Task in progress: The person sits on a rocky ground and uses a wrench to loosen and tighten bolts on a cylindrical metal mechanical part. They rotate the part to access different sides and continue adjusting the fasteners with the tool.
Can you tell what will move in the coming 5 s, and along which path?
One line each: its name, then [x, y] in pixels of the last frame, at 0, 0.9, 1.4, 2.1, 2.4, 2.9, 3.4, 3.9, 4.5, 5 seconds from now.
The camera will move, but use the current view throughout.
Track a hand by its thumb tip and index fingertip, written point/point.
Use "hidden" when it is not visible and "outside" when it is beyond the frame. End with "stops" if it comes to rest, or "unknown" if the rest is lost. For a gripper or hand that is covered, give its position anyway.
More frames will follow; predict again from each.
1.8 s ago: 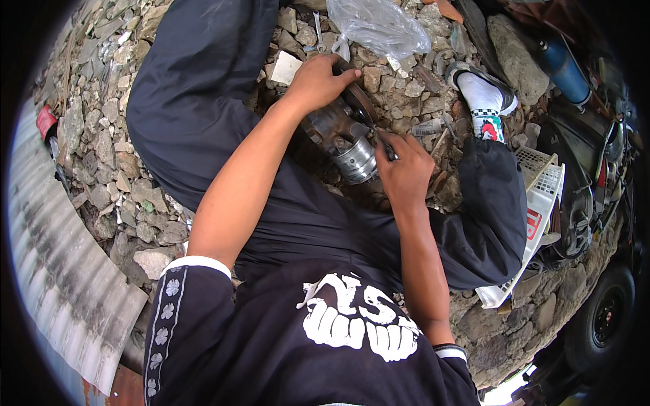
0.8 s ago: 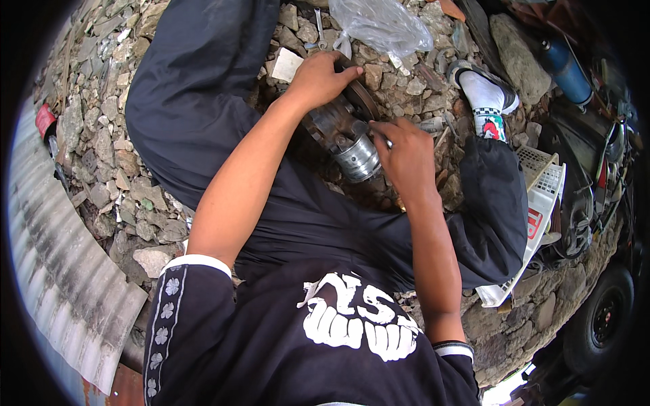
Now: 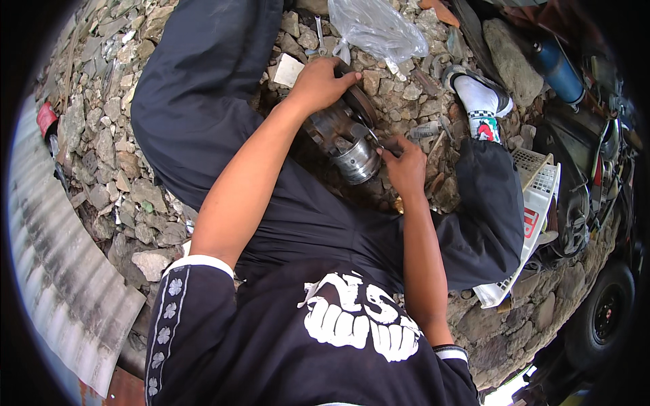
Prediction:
ratchet wrench with black handle: [386, 145] [401, 152] [386, 119] [371, 112] [386, 141] [383, 150] [395, 141] [378, 120] [359, 97] [387, 147]
right hand: [383, 150]/[387, 144] [404, 154]/[412, 150] [379, 115]/[392, 114] [364, 109]/[374, 109] [381, 138]/[388, 138] [390, 158]/[399, 153] [400, 142]/[407, 140] [371, 118]/[378, 116] [353, 98]/[365, 95] [386, 153]/[394, 150]

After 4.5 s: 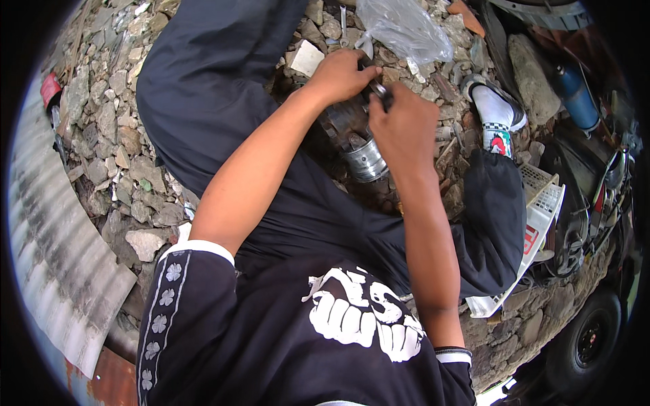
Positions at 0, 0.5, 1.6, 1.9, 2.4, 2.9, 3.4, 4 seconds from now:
ratchet wrench with black handle: [380, 95] [400, 149] [396, 124] [403, 146] [407, 158] [404, 140] [398, 154] [405, 157]
right hand: [374, 96]/[386, 94] [399, 155]/[407, 153] [391, 124]/[394, 117] [397, 141]/[403, 137] [407, 157]/[414, 154] [398, 136]/[404, 128] [397, 156]/[405, 154] [407, 160]/[415, 155]

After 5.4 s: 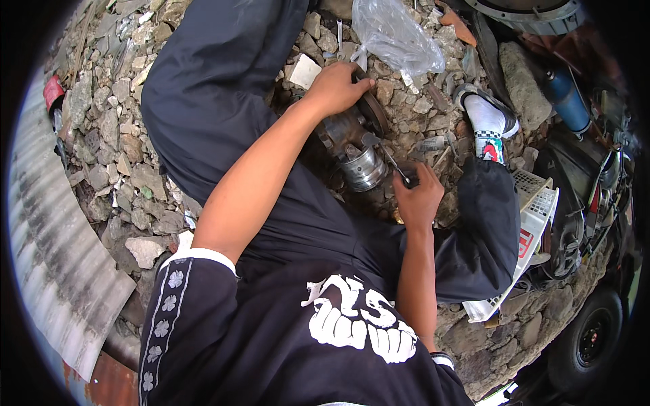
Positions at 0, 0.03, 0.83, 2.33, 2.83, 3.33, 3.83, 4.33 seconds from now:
ratchet wrench with black handle: [399, 170] [399, 170] [400, 154] [403, 152] [387, 151] [394, 164] [401, 173] [401, 152]
right hand: [398, 173]/[405, 167] [399, 175]/[406, 168] [397, 154]/[403, 147] [398, 144]/[405, 135] [380, 141]/[383, 136] [393, 169]/[400, 166] [404, 178]/[409, 174] [397, 146]/[402, 141]

